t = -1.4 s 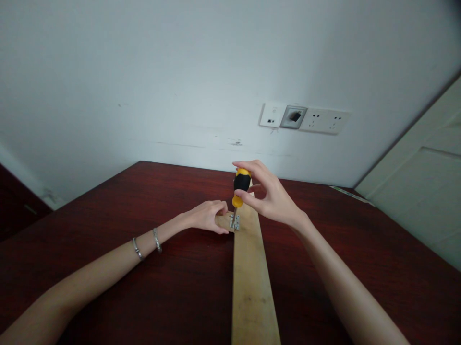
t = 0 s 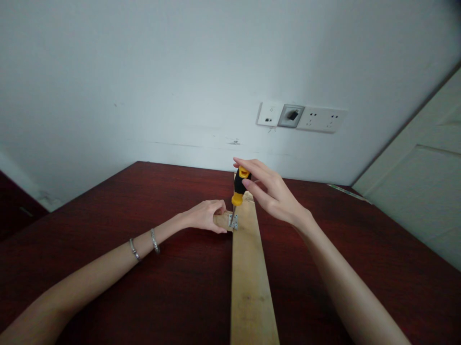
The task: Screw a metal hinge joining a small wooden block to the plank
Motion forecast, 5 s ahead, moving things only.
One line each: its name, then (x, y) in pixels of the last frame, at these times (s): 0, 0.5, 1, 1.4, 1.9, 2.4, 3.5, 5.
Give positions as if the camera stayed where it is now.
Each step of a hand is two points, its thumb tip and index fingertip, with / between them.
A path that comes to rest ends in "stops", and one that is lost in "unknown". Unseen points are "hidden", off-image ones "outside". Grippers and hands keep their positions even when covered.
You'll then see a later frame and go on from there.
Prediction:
yellow and black screwdriver: (238, 193) (238, 193) (239, 193) (238, 192) (238, 193) (238, 194) (235, 197) (268, 192)
right hand: (245, 182)/(231, 163) (245, 184)/(231, 165) (242, 185)/(234, 167) (244, 185)/(232, 166) (240, 187)/(231, 168) (236, 190)/(234, 169) (233, 201)/(228, 175) (265, 170)/(265, 175)

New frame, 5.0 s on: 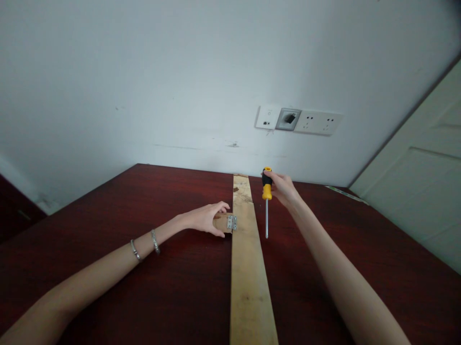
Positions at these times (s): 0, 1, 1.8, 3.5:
yellow and black screwdriver: (267, 194) (259, 203) (261, 200) (262, 175)
left hand: (223, 239)/(229, 211) (241, 193)/(242, 194) (236, 191)/(235, 191) unknown
right hand: (263, 172)/(264, 177) (254, 183)/(252, 186) (258, 179)/(257, 181) (266, 160)/(267, 150)

